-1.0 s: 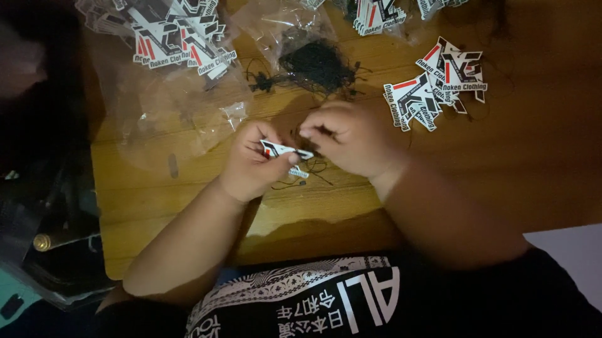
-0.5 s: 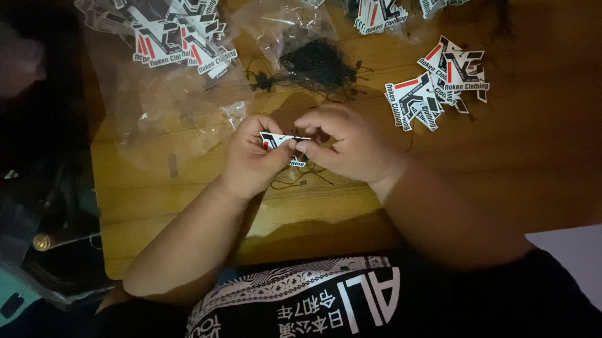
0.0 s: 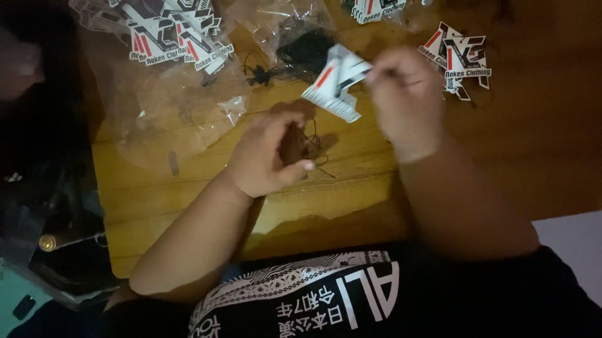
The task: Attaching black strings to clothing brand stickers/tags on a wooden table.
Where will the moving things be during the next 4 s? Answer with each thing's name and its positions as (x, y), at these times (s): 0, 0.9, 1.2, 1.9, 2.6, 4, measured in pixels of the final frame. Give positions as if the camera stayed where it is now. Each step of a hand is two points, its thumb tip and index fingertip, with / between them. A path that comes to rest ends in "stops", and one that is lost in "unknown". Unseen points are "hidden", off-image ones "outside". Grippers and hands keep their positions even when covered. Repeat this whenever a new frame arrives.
white Noken Clothing tag with string: (337, 83) (398, 89) stops
black tag string: hidden (314, 148) (311, 135) (343, 108) (319, 120) (320, 122)
clear plastic bag of tags: (169, 73) (169, 73) (169, 73) (169, 73) (168, 66) (181, 68)
left hand: (310, 165)/(304, 121) (310, 149)/(314, 143) (282, 138)/(284, 135) (212, 96)/(220, 110) (225, 88)/(229, 84) (243, 95)/(241, 110)
right hand: (375, 75)/(370, 74) (310, 155)/(307, 129) (316, 126)/(314, 130) (389, 90)/(399, 99) (335, 116)/(327, 128) (336, 120)/(326, 128)

